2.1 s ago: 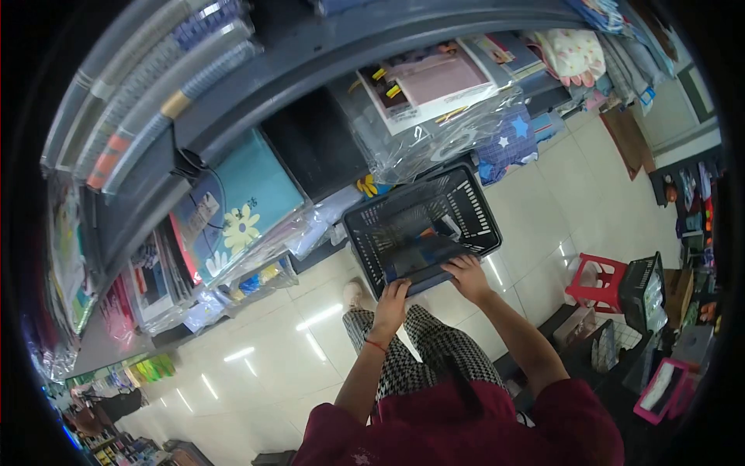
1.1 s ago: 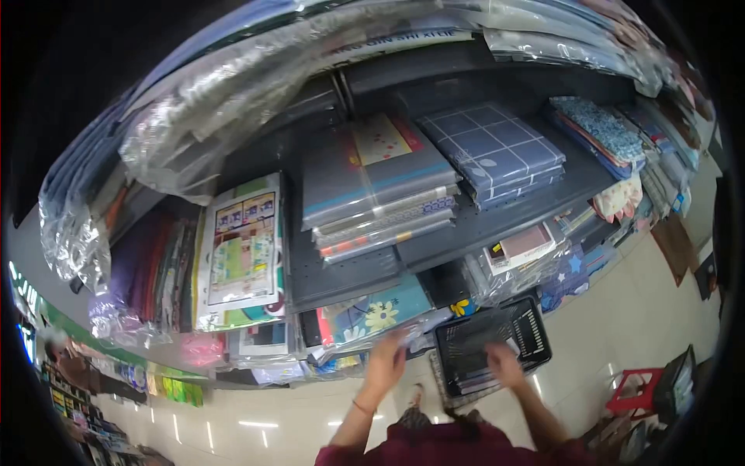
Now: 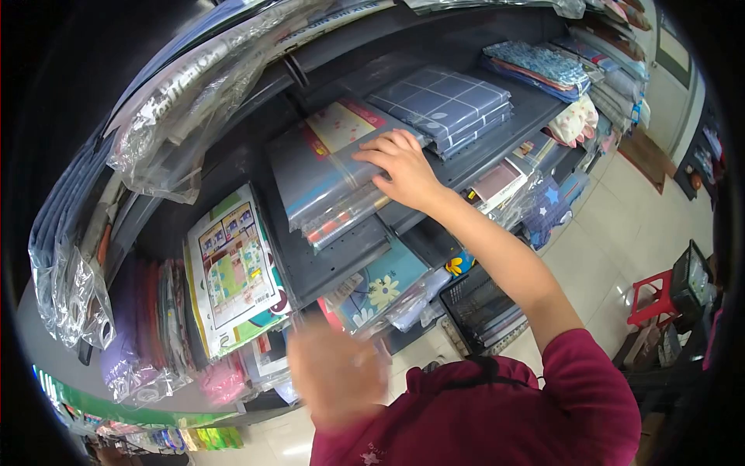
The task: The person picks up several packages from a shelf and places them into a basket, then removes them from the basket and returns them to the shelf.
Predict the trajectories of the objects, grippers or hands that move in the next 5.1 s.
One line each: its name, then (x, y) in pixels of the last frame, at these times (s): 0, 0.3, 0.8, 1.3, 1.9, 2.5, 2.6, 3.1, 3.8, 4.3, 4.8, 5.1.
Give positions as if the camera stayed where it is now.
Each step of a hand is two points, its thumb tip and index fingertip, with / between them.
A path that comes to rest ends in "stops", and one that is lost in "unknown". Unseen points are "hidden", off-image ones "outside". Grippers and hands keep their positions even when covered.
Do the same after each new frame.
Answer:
gray-blue bedding package with teal stripe: (338, 157) (409, 197) (541, 283) (492, 301) (499, 314) stops
gray and white plaid bedding package: (340, 207) (340, 207) (340, 207) (340, 207) (340, 207) (340, 207) (333, 156) (364, 189) (534, 288) (494, 304) stops
left hand: (268, 353)/(250, 348) (397, 297)/(408, 248) (538, 330)/(551, 307) (489, 324)/(489, 309) (491, 335)/(490, 330) (341, 227)/(338, 207) (329, 216)/(320, 191) (378, 271)/(387, 241) (546, 342)/(561, 317) (490, 327)/(496, 309) (474, 322)/(475, 308) (499, 357)/(500, 348)
right hand: (378, 177)/(360, 157) (480, 235)/(463, 225) (572, 305)/(568, 297) (509, 310)/(503, 300) (523, 312)/(520, 306) (436, 189)/(422, 170) (383, 181)/(367, 153) (435, 206)/(415, 190) (574, 306)/(571, 296) (518, 307)/(510, 299) (518, 325)/(515, 305) (532, 338)/(526, 323)

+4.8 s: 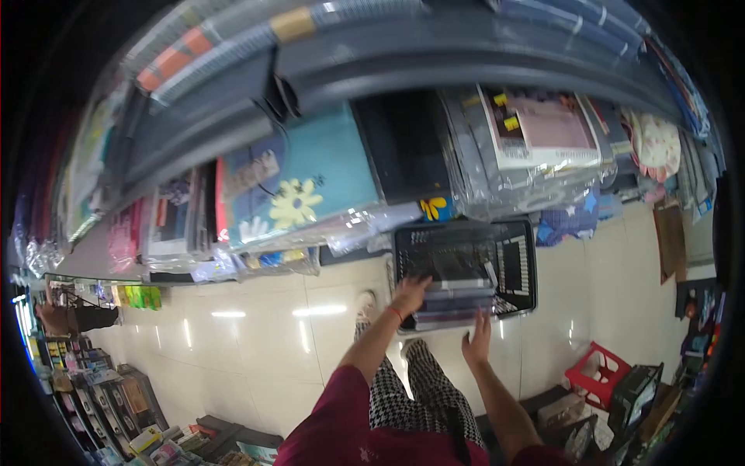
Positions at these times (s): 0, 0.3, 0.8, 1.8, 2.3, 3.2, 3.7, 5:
gray and purple patterned bedding package: (175, 26) (175, 26) (318, 8) (481, 358) (476, 288) (450, 275) (455, 280) (455, 280)
gray bedding package with orange print: (239, 26) (239, 26) (239, 26) (239, 26) (239, 26) (239, 26) (239, 26) (212, 14)
left hand: (420, 292)/(431, 276) (422, 363)/(431, 352) (71, 149)/(57, 92) outside (439, 324)/(455, 307) (427, 272)/(427, 265) (391, 361)/(386, 335) (128, 200)/(89, 174)
right hand: (468, 333)/(479, 307) (473, 369)/(478, 347) unknown

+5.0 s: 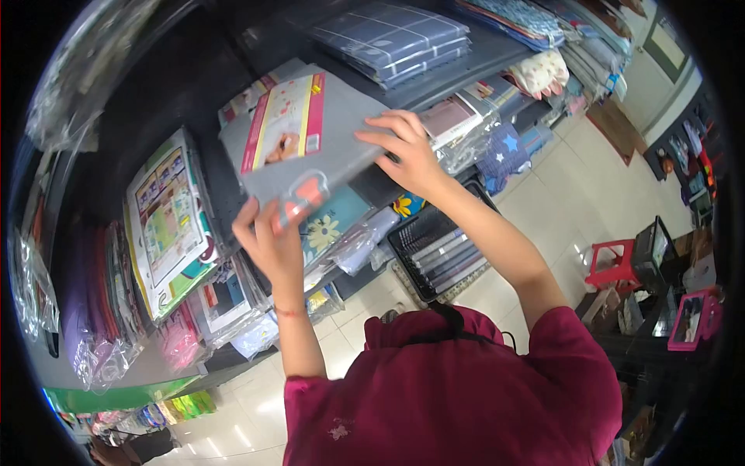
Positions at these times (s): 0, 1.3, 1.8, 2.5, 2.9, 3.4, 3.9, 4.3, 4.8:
gray bedding package with orange print: (309, 140) (441, 234) stops
blue bedding package with tan stripes: (256, 96) (256, 96) (256, 96) (270, 110) (283, 123) (456, 179) (480, 212) (437, 225) (441, 225)
left hand: (286, 214)/(273, 202) (420, 248)/(415, 241) (431, 265)/(425, 251) (248, 194)/(235, 180) (263, 182)/(234, 166) (400, 303)/(350, 313) (447, 269)/(435, 252) (411, 248)/(403, 245) (412, 246)/(400, 237)
right hand: (381, 155)/(364, 136) (445, 234)/(444, 222) (461, 256)/(462, 241) (335, 128)/(327, 109) (331, 130)/(329, 102) (545, 205)/(558, 150) (510, 242)/(522, 221) (453, 223)/(456, 210) (456, 219)/(460, 199)

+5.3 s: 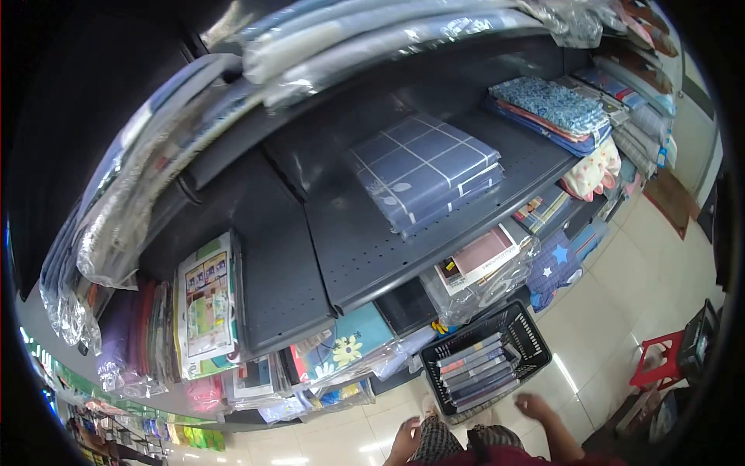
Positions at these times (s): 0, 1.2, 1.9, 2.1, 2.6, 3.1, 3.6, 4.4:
blue grid bedding package with leaf print: (421, 165) (446, 209) (537, 355) (516, 353) (512, 351) stops
blue bedding package with white lines: (452, 198) (452, 198) (452, 198) (452, 198) (452, 198) (452, 198) (452, 198) (528, 298)
left hand: (419, 426)/(418, 418) (403, 290)/(409, 269) (542, 359)/(550, 339) (522, 349)/(525, 331) (510, 346)/(508, 329) (501, 357)/(511, 338) (412, 238)/(391, 206) (504, 363)/(536, 357)
right hand: (515, 405)/(517, 404) (522, 244)/(506, 215) (549, 390)/(560, 379) (527, 383)/(536, 376) (516, 364)/(522, 365) (533, 405)/(541, 393) (472, 227)/(469, 187) (580, 347)/(596, 326)

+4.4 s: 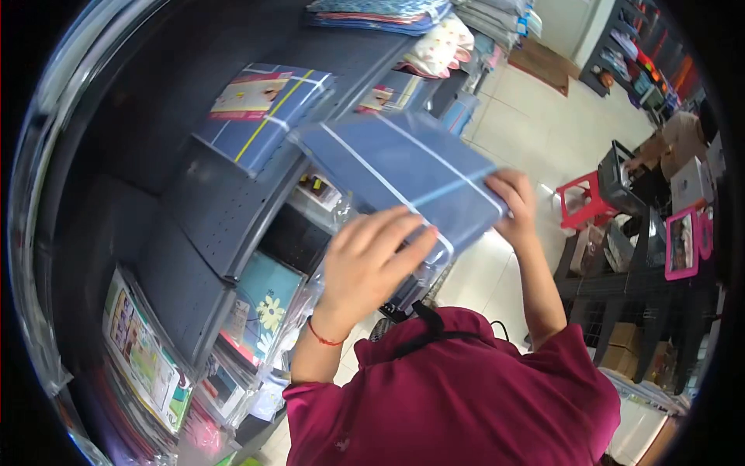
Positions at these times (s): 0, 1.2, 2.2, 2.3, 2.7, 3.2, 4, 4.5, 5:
blue bedding package with white lines: (407, 181) (425, 229) stops
blue bedding package with yellow stripe: (265, 114) (265, 114) (248, 112) (249, 114) (348, 129) (475, 205) (436, 224) stops
left hand: (398, 251)/(428, 231) (431, 247)/(433, 226) (283, 179)/(239, 152) (281, 181)/(239, 152) (299, 197)/(282, 179) (447, 204)/(457, 188) (431, 228)/(425, 212) (362, 351)/(357, 350) (413, 382)/(410, 381)
right hand: (482, 206)/(489, 179) (443, 247)/(448, 232) (309, 88)/(314, 67) (311, 95)/(314, 75) (438, 128)/(429, 96) (495, 249)/(502, 233) (449, 239)/(451, 236) (497, 304)/(498, 309) (434, 264)/(434, 263)

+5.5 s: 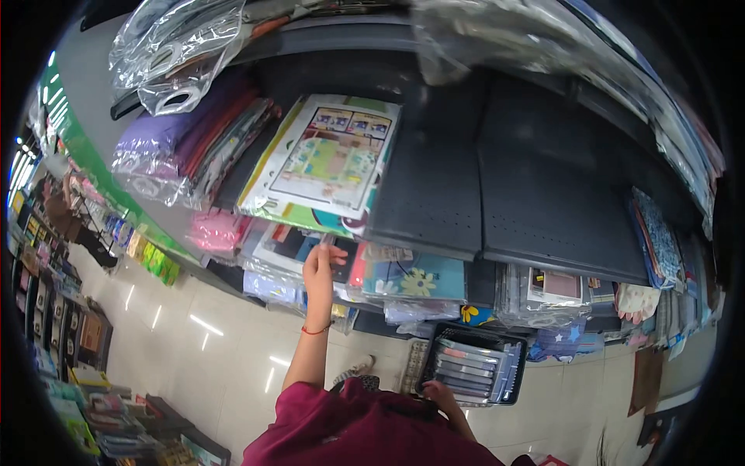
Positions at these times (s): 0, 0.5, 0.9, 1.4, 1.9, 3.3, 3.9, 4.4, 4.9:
green and white cover package: (326, 163) (310, 202) (303, 247) (313, 269) (428, 359) (472, 370) stops
gray cover package with yellow cartoon: hidden (329, 153) (329, 153) (329, 153) (329, 153) (329, 153) (330, 160) (303, 215) (297, 250)
left hand: (329, 248)/(342, 254) (285, 274)/(289, 273) (213, 287)/(225, 272) (246, 281)/(252, 264) (375, 342)/(380, 335) (400, 342)/(399, 327) (316, 219)/(318, 193) (241, 244)/(237, 236) (231, 259)/(227, 243)
right hand: (426, 388)/(423, 384) (397, 286)/(375, 279) (422, 266)/(397, 251) (370, 331)/(377, 323) (437, 408)/(444, 405) (453, 420)/(452, 416) (387, 335)/(387, 328) (396, 308)/(379, 304) (347, 283)/(352, 264)

